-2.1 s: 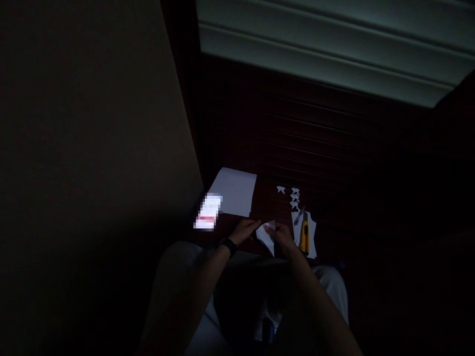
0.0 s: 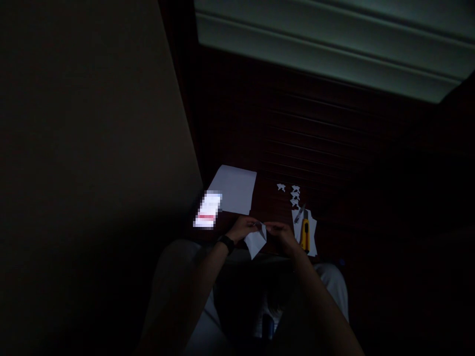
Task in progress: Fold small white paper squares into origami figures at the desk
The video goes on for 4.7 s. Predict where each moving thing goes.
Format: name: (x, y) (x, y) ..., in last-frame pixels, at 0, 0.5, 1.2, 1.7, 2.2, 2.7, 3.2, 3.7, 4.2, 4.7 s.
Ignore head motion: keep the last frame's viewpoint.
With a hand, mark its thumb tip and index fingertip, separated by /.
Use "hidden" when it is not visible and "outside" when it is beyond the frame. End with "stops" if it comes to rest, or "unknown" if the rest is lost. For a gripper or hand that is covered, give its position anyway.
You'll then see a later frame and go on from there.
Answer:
partly folded white origami paper: (256, 240) (256, 240) (257, 240) (257, 240) (261, 237) (264, 236) (264, 234) (260, 238) stops

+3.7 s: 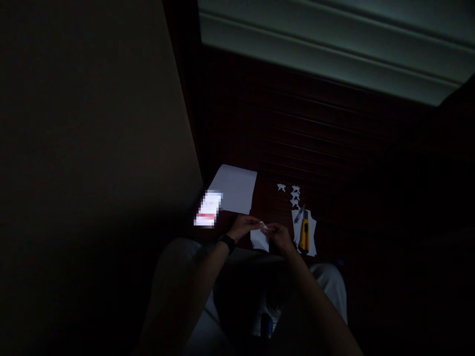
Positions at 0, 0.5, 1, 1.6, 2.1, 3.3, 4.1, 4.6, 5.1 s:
partly folded white origami paper: (260, 237) (259, 239) (261, 240) (261, 239) (260, 238) (258, 238) (261, 239) (263, 240) (264, 247)

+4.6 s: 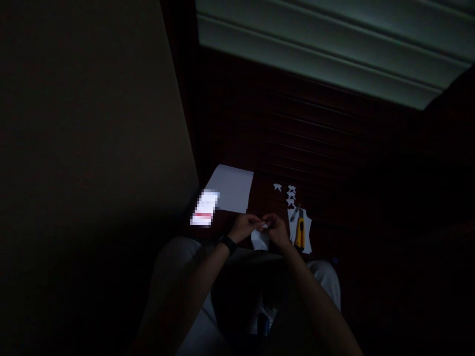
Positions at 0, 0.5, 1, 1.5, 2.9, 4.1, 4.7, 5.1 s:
partly folded white origami paper: (260, 238) (260, 245) (264, 247) (266, 222) (265, 233) (265, 234) (263, 235) (267, 228)
left hand: (263, 224)/(263, 225) (262, 227)/(261, 228) (265, 227)/(264, 229) (257, 215)/(255, 214) (263, 231)/(262, 227) (263, 233)/(266, 227) (260, 230)/(264, 224) (262, 230)/(264, 219)

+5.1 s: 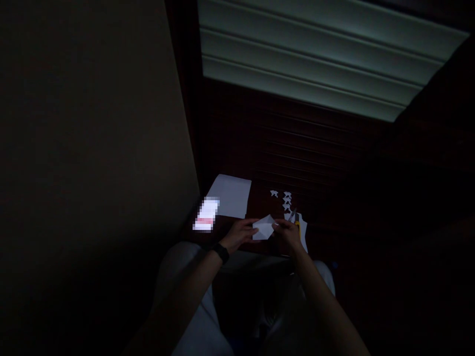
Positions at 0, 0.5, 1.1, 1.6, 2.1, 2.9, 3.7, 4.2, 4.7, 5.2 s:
left hand: (258, 230)/(260, 221) (258, 226)/(262, 226) (262, 225)/(266, 224) (263, 226)/(263, 222) (264, 228)/(264, 225) (264, 222)/(266, 226) (267, 227)/(269, 228) (265, 225)/(268, 223) (260, 223)/(262, 219) (261, 225)/(263, 220)
right hand: (274, 225)/(274, 220) (273, 228)/(271, 226) (271, 227)/(274, 214) (271, 224)/(277, 217) (271, 227)/(273, 220) (278, 218)/(276, 220) (271, 223)/(274, 229) (279, 213)/(268, 220) (280, 215)/(266, 219) (277, 223)/(279, 218)

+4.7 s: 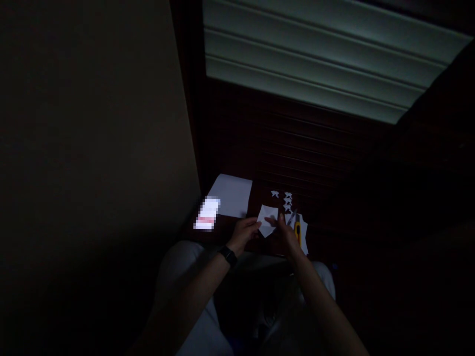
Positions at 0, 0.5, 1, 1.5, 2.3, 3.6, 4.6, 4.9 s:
partly folded white origami paper: (267, 221) (272, 226) (269, 225) (264, 220) (256, 206) (260, 206) stops
left hand: (262, 223)/(264, 220) (263, 225)/(264, 220) (260, 225)/(261, 219) (256, 217)/(257, 215) (252, 200)/(254, 199) (258, 201)/(258, 201) (259, 205)/(256, 212) (258, 201)/(256, 208)
right hand: (282, 216)/(268, 219) (278, 223)/(280, 219) (278, 225)/(278, 218) (271, 222)/(270, 219) (264, 208)/(261, 205) (266, 208)/(264, 203) (264, 207)/(266, 212) (266, 203)/(267, 206)

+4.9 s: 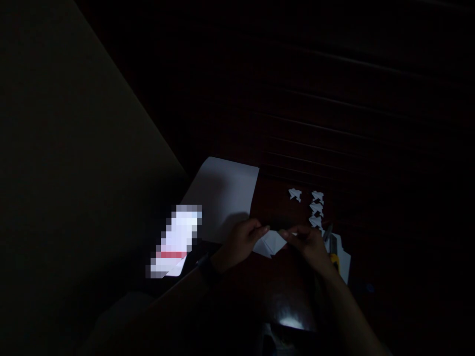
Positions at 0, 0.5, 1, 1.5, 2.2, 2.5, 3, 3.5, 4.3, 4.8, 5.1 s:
partly folded white origami paper: (270, 242) (273, 237) (270, 230) (268, 228) (271, 233) (271, 234) (272, 228) (271, 235) (270, 228) (269, 237) (270, 233)
left hand: (267, 227)/(263, 237) (268, 227)/(272, 228) (266, 226)/(269, 233) (264, 225)/(268, 232) (268, 230)/(273, 222) (266, 227)/(271, 218) (267, 227)/(269, 217) (266, 229)/(271, 222) (263, 221)/(269, 221) (264, 226)/(271, 226) (262, 223)/(268, 220)
right hand: (284, 235)/(285, 236) (284, 231)/(285, 219) (288, 225)/(288, 228) (290, 227)/(284, 236) (285, 229)/(285, 220) (289, 226)/(289, 222) (291, 225)/(288, 225) (290, 226)/(286, 225) (291, 229)/(291, 213) (289, 229)/(287, 225) (291, 229)/(289, 221)

